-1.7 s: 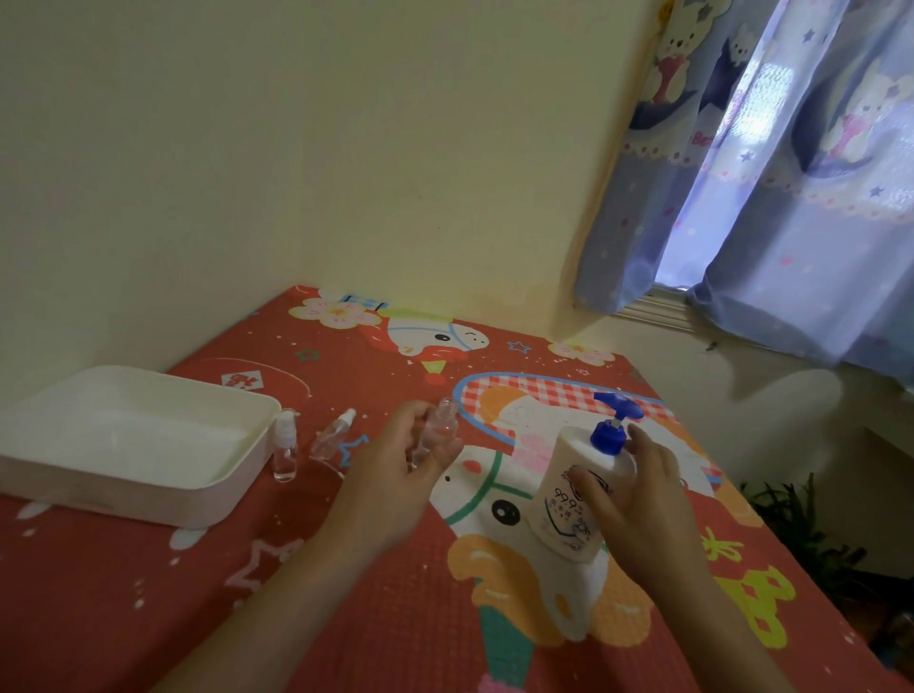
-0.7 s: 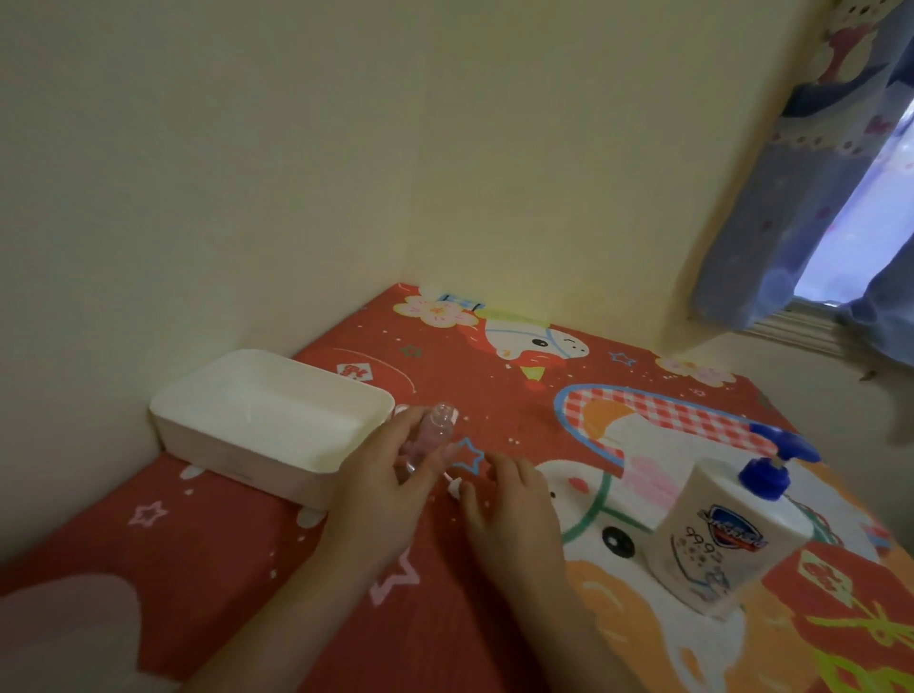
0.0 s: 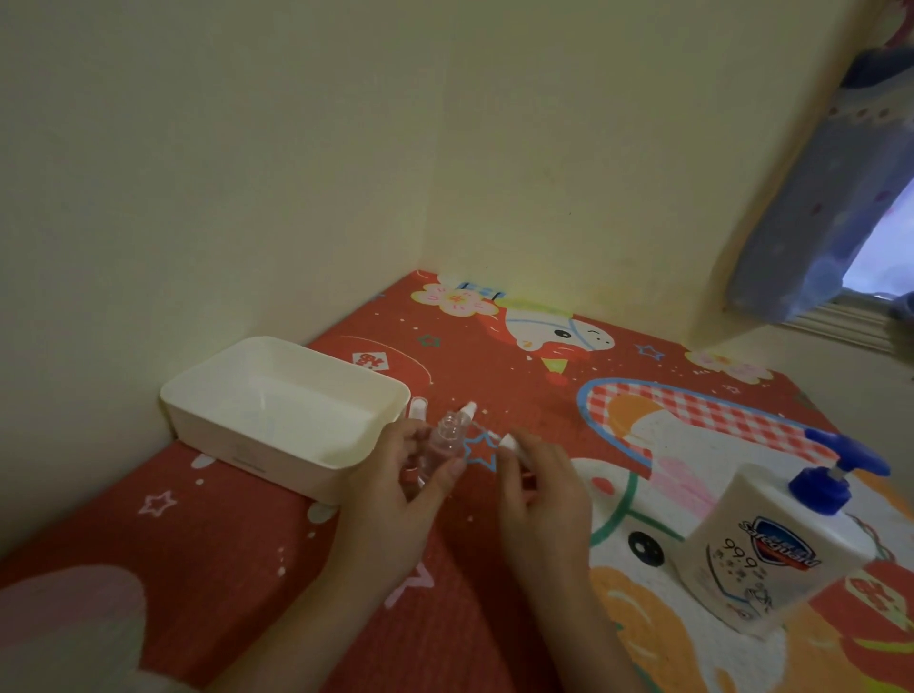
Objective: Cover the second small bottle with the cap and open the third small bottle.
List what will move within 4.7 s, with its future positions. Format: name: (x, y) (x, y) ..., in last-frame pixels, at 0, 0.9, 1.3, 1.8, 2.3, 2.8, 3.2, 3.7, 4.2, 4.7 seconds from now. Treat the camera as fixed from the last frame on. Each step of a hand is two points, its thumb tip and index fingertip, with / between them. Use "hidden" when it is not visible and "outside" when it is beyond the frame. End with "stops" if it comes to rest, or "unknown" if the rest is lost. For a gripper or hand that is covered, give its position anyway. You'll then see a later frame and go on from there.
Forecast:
small clear plastic bottle: (437, 451) (446, 468) (443, 475) (442, 476) (440, 479) (445, 477) (450, 481) (442, 471) (440, 449) (434, 454)
white spray cap with tube: (507, 444) (491, 439) (481, 447) (478, 446) (478, 445) (480, 441) (475, 444) (467, 432) (455, 414) (445, 420)
left hand: (460, 465)/(442, 440) (456, 478)/(466, 444) (463, 475)/(466, 438) (463, 478)/(468, 436) (468, 475)/(465, 431) (464, 482)/(467, 433) (467, 482)/(472, 443) (463, 474)/(458, 412) (446, 494)/(433, 517) (447, 492)/(431, 515)
right hand: (504, 448)/(506, 426) (486, 446)/(472, 419) (468, 448)/(463, 455) (455, 454)/(454, 427) (456, 439)/(487, 467) (454, 431)/(498, 459) (460, 451)/(462, 460) (449, 455)/(449, 446) (444, 429)/(458, 430) (433, 437)/(445, 426)

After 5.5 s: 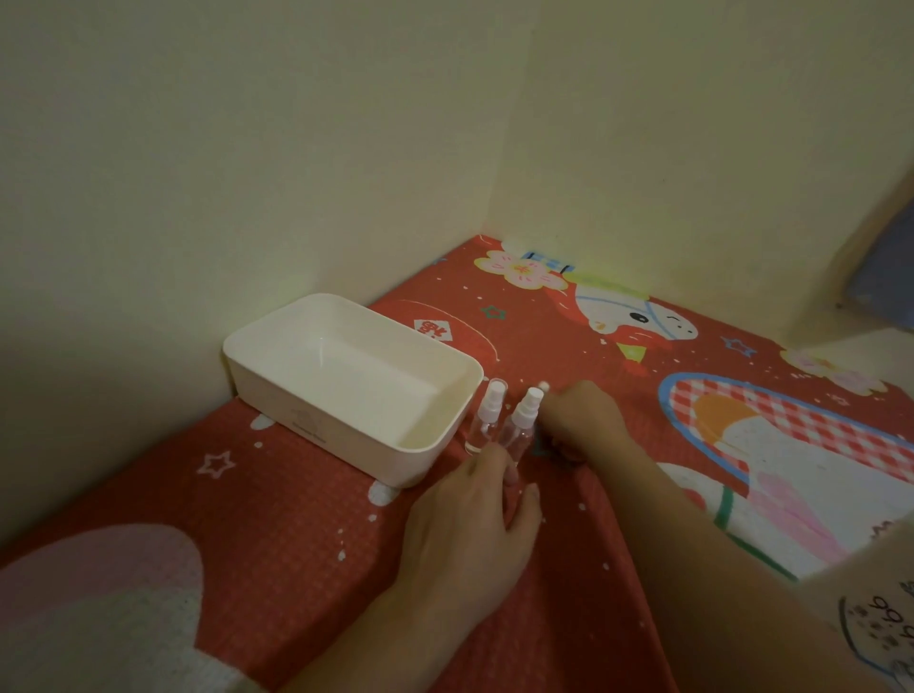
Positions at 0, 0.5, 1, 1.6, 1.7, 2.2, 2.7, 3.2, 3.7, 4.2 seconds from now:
small clear plastic bottle: hidden (572, 457) (567, 500) (561, 502) (565, 505) (572, 508) (557, 493) (538, 471) (538, 478) (565, 488)
white spray cap with tube: (543, 389) (610, 417) (619, 485) (621, 503) (629, 503) (639, 519) (685, 515) (609, 471) (580, 470) (590, 484)
left hand: (541, 485)/(518, 491) (569, 507)/(549, 482) (572, 516)/(568, 476) (569, 513)/(569, 475) (564, 516)/(568, 479) (560, 517)/(571, 479) (559, 512)/(558, 476) (556, 496)/(537, 461) (563, 503)/(542, 460) (596, 503)/(586, 472)
right hand: (535, 388)/(547, 423) (586, 431)/(586, 447) (615, 456)/(587, 497) (595, 499)/(599, 497) (589, 537)/(602, 448) (597, 531)/(625, 432) (656, 522)/(663, 500) (608, 462)/(610, 477) (579, 467)/(582, 486) (655, 524)/(637, 497)

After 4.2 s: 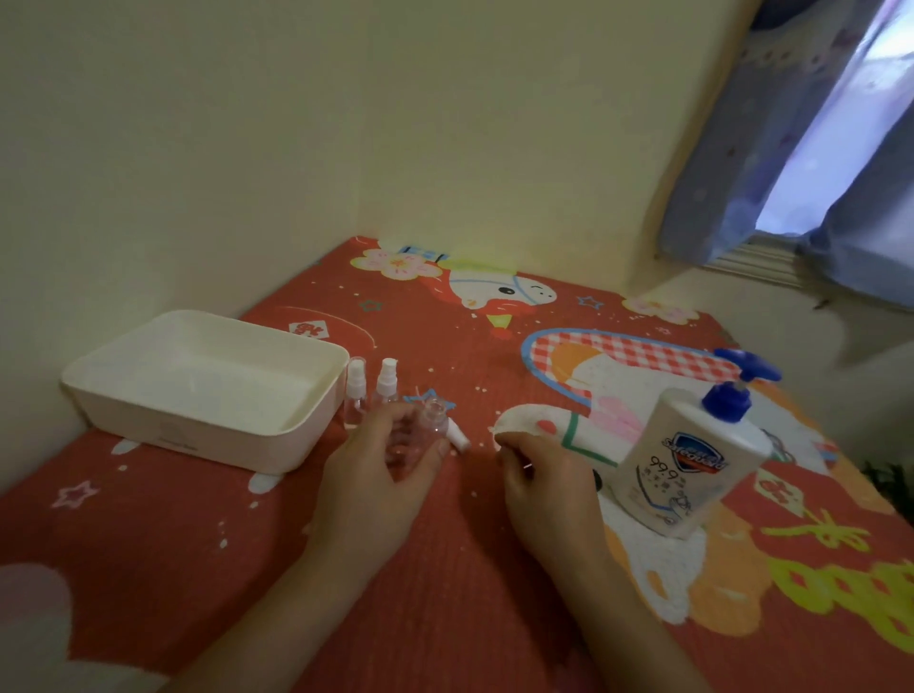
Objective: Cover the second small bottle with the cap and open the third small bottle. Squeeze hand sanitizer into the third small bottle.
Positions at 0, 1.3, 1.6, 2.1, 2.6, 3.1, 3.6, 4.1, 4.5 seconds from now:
white sanitizer bottle with blue pump: (685, 462) (681, 479) (635, 487) (619, 491) (612, 498) stops
small clear plastic bottle: (420, 432) (638, 403) (595, 408) (577, 396) (590, 392) (572, 406) (573, 397) stops
left hand: (445, 438)/(432, 414) (658, 404)/(649, 383) (613, 412)/(612, 389) (584, 405)/(591, 363) (602, 398)/(611, 354) (592, 412)/(601, 373) (592, 401)/(604, 362) (587, 407)/(604, 369) (594, 404)/(599, 354)
right hand: (508, 449)/(494, 432) (694, 457)/(714, 403) (648, 467)/(664, 406) (687, 345)/(633, 379) (637, 349)/(622, 385) (637, 387)/(628, 392) (629, 357)/(624, 405) (639, 381)/(636, 391) (616, 350)/(619, 403)

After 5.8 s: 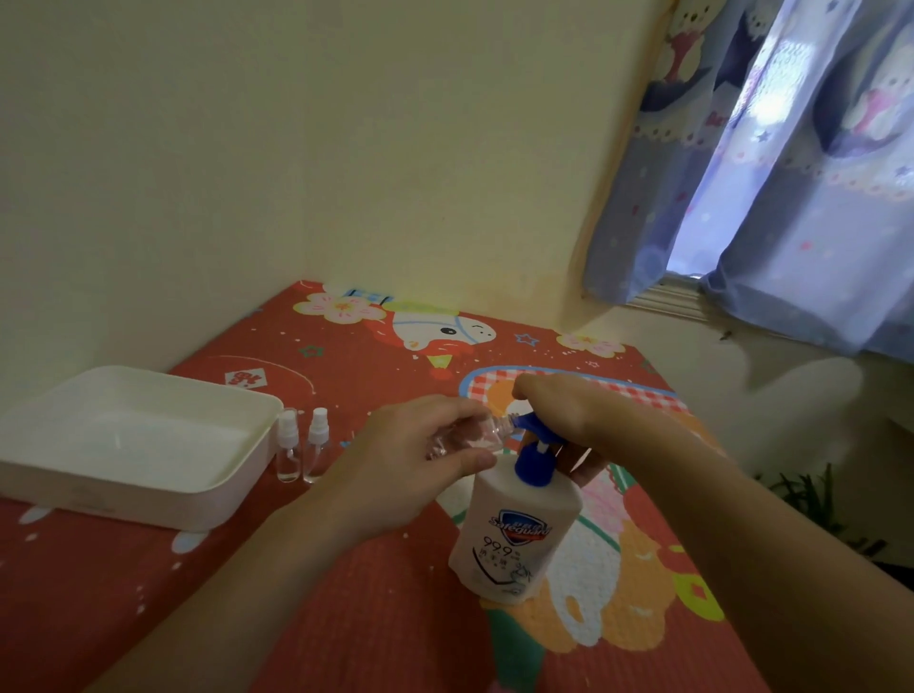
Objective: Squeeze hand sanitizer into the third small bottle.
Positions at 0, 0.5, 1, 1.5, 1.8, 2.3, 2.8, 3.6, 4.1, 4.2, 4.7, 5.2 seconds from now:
left hand: (492, 450)/(493, 407) (489, 460)/(490, 410) (484, 455)/(489, 406) (480, 463)/(487, 417) (487, 462)/(483, 422) (484, 459)/(482, 420) (485, 462)/(485, 427) (481, 464)/(483, 430) (487, 450)/(489, 412) (489, 451)/(489, 414) (485, 463)/(486, 430) (487, 447)/(492, 414)
right hand: (520, 393)/(527, 434) (519, 424)/(536, 435) (520, 395)/(531, 443) (520, 424)/(538, 433) (523, 404)/(530, 432) (535, 405)/(532, 425) (521, 420)/(531, 441) (526, 422)/(535, 437) (517, 382)/(529, 442) (515, 395)/(526, 438) (521, 425)/(531, 430) (513, 376)/(525, 439)

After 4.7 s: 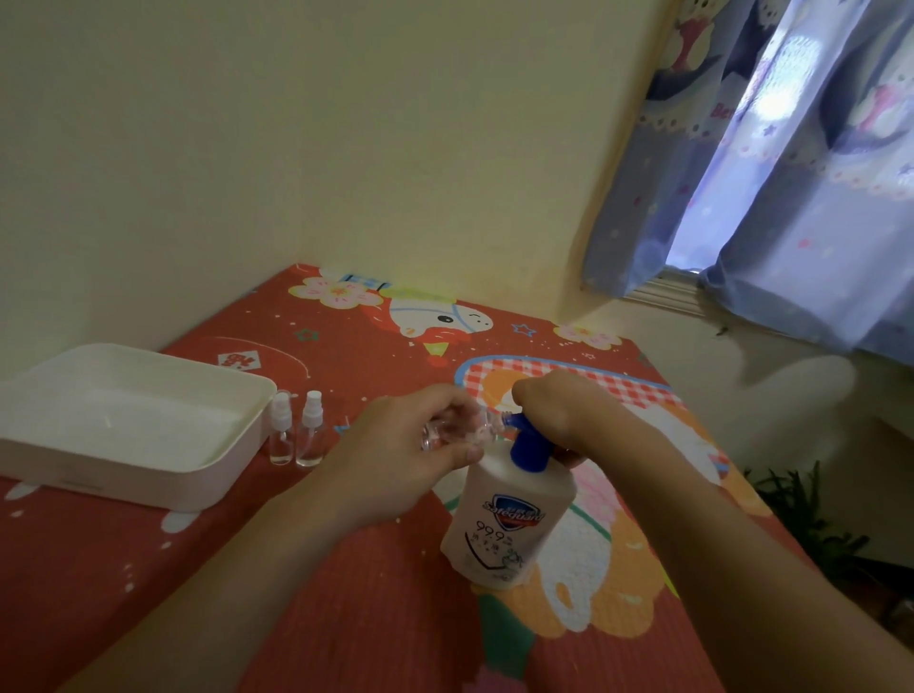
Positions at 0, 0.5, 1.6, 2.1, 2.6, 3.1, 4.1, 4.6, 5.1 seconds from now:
left hand: (481, 449)/(483, 416) (484, 432)/(489, 399) (488, 432)/(489, 393) (485, 444)/(486, 413) (491, 433)/(492, 393) (485, 442)/(488, 414) (485, 444)/(493, 408) (491, 432)/(495, 390) (485, 443)/(492, 401)
right hand: (518, 412)/(528, 417) (512, 362)/(521, 426) (506, 346)/(523, 410) (520, 405)/(526, 401) (509, 344)/(524, 423) (526, 416)/(529, 426) (526, 402)/(527, 413) (512, 361)/(520, 424) (522, 419)/(526, 419)

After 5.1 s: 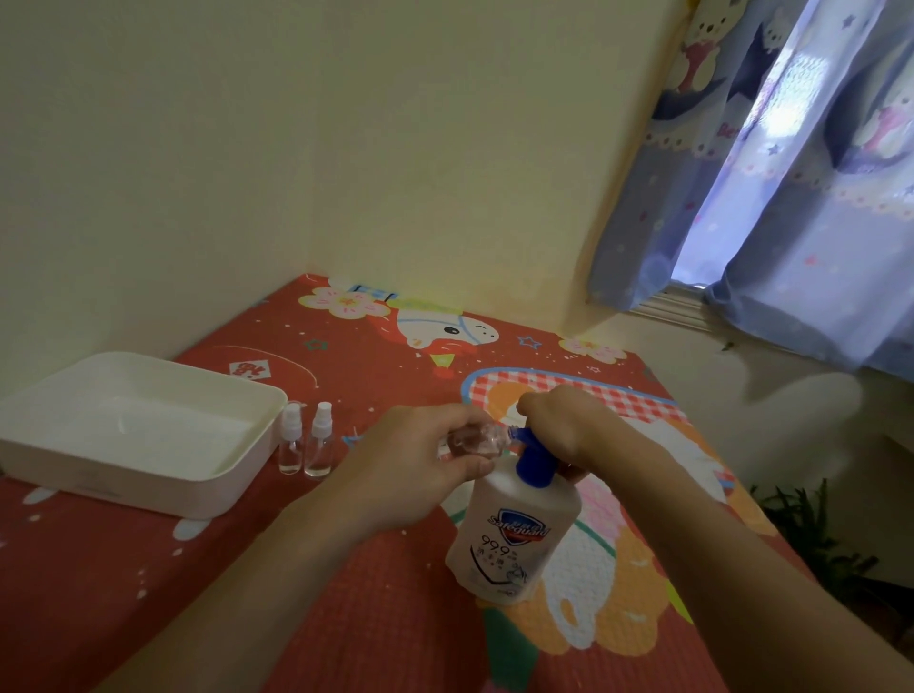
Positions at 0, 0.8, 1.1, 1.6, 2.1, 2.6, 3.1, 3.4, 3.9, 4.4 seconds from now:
right hand: (527, 433)/(532, 433) (517, 377)/(528, 431) (527, 415)/(529, 419) (521, 366)/(527, 427) (529, 429)/(529, 438) (519, 392)/(528, 432) (530, 415)/(527, 430) (531, 426)/(533, 436) (518, 371)/(525, 429) (532, 430)/(529, 440)

